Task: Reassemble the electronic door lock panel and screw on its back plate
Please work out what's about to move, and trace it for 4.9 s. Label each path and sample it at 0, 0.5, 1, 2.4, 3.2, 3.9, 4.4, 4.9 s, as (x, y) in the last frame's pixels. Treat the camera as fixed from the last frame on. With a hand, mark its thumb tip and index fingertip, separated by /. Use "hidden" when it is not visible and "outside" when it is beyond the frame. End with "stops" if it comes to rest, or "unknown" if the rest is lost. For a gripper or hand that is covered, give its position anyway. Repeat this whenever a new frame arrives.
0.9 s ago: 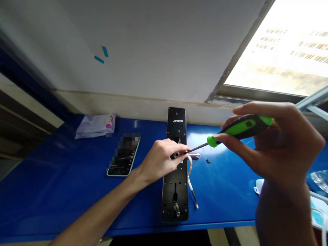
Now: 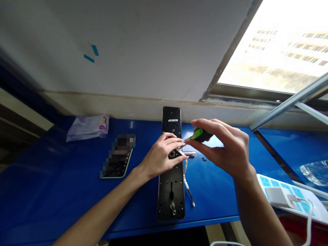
green and black screwdriver: (198, 135) (202, 138) (199, 133) (230, 139) (235, 146) (243, 151) (247, 151) (254, 152)
left hand: (188, 157)/(187, 146) (155, 152)/(151, 138) (176, 158)/(171, 134) (202, 160)/(205, 153) (206, 161)/(200, 158) (210, 161)/(207, 160) (211, 161)/(209, 160) (210, 165)/(204, 162)
right hand: (190, 141)/(189, 125) (209, 136)/(207, 116) (209, 131)/(205, 110) (229, 138)/(235, 125) (234, 145)/(241, 134) (241, 150)/(251, 139) (245, 151)/(257, 140) (246, 153)/(272, 136)

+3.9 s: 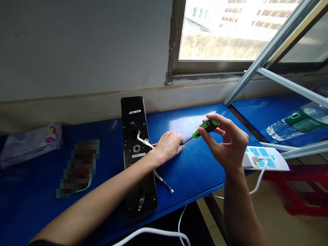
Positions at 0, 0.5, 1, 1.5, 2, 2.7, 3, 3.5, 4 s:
green and black screwdriver: (201, 131) (203, 131) (203, 131) (180, 114) (112, 103) (76, 91) (63, 94) (70, 100) (69, 101)
left hand: (184, 147)/(182, 146) (185, 147)/(184, 146) (182, 151)/(176, 150) (165, 144)/(158, 145) (144, 142)/(136, 143) (134, 137)/(128, 141) (126, 133)/(123, 130) (126, 134)/(125, 127) (127, 133)/(121, 121)
right hand: (200, 131)/(206, 117) (202, 130)/(210, 116) (200, 133)/(212, 110) (179, 112)/(195, 77) (123, 107)/(88, 47) (94, 102)/(17, 37) (72, 97)/(14, 59) (77, 106)/(33, 79) (76, 96)/(37, 71)

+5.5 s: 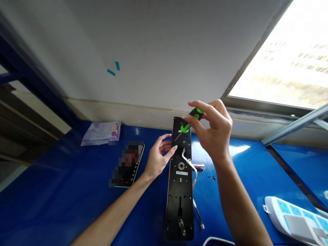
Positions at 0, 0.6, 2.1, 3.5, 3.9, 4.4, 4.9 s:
green and black screwdriver: (189, 123) (187, 125) (189, 122) (185, 130) stops
left hand: (177, 147)/(171, 137) (177, 147)/(171, 136) (177, 147)/(171, 137) (176, 147)/(174, 144) stops
right hand: (189, 116)/(188, 102) (189, 120)/(187, 105) (181, 117)/(188, 110) (178, 130)/(171, 124) (181, 132)/(171, 125) (181, 131)/(175, 125) (189, 128)/(178, 127)

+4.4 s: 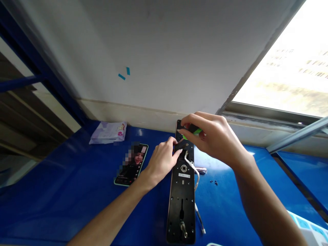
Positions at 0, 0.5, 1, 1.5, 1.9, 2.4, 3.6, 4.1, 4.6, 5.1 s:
green and black screwdriver: (190, 133) (190, 133) (191, 136) (191, 137) (191, 138) (191, 138) (207, 138) (235, 151) (278, 189) (271, 212)
small black screw: hidden hidden hidden hidden hidden hidden hidden hidden (204, 182) (202, 205)
left hand: (179, 151)/(178, 146) (180, 149)/(178, 146) (178, 149)/(177, 146) (178, 150)/(178, 145) (179, 151)/(178, 145) (178, 149)/(178, 146) (177, 142)/(178, 145) (194, 161)/(191, 155) (205, 189)/(197, 180) (204, 212)/(196, 202)
right hand: (185, 133)/(180, 127) (193, 131)/(183, 129) (194, 135)/(183, 134) (193, 137)/(182, 134) (189, 139)/(180, 131) (193, 137)/(183, 133) (208, 139)/(201, 133) (236, 152)/(236, 142) (279, 178)/(293, 170) (277, 199)/(289, 193)

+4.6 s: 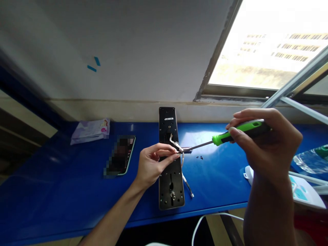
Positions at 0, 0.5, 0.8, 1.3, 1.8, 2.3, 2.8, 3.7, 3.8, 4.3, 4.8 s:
green and black screwdriver: (227, 137) (229, 159) (229, 171) (234, 221) (219, 230) (213, 229) (210, 239) (216, 228) (214, 238) (214, 226) (213, 230)
small black screw: (181, 152) (181, 171) (183, 181) hidden hidden hidden hidden hidden hidden hidden hidden
left hand: (182, 157)/(176, 152) (183, 175)/(177, 170) (184, 184)/(181, 181) (189, 209)/(199, 200) (188, 214)/(197, 205) (172, 204)/(170, 172) (175, 207)/(169, 162) (176, 207)/(170, 164) stops
right hand: (227, 129)/(233, 119) (232, 148)/(239, 141) (227, 159)/(240, 151) (222, 211)/(236, 218) (208, 222)/(214, 228) (216, 231)/(203, 209) (212, 226)/(216, 232) (224, 221)/(226, 215) (218, 227)/(226, 230) (219, 219)/(224, 210) (221, 219)/(225, 218)

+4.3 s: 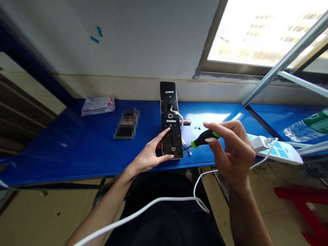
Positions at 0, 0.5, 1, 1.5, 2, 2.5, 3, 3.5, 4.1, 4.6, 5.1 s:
green and black screwdriver: (200, 140) (199, 141) (204, 141) (200, 142) (231, 130) (223, 119) (218, 121) (223, 123) (232, 123) (229, 125) (201, 129)
left hand: (174, 157)/(169, 128) (174, 158)/(169, 129) (174, 157)/(170, 129) (174, 158)/(169, 129) (183, 133)/(184, 115) (191, 129)/(194, 130) (190, 129)/(194, 130) (195, 131)/(197, 129) (191, 137)/(187, 135) (181, 139)/(176, 140) (171, 149)/(164, 151)
right hand: (205, 140)/(207, 124) (207, 140)/(207, 123) (206, 141)/(210, 125) (204, 146)/(201, 127) (222, 133)/(247, 117) (219, 120)/(231, 112) (214, 122)/(224, 115) (219, 123)/(233, 115) (223, 126)/(254, 110) (214, 132)/(263, 103) (193, 139)/(221, 104)

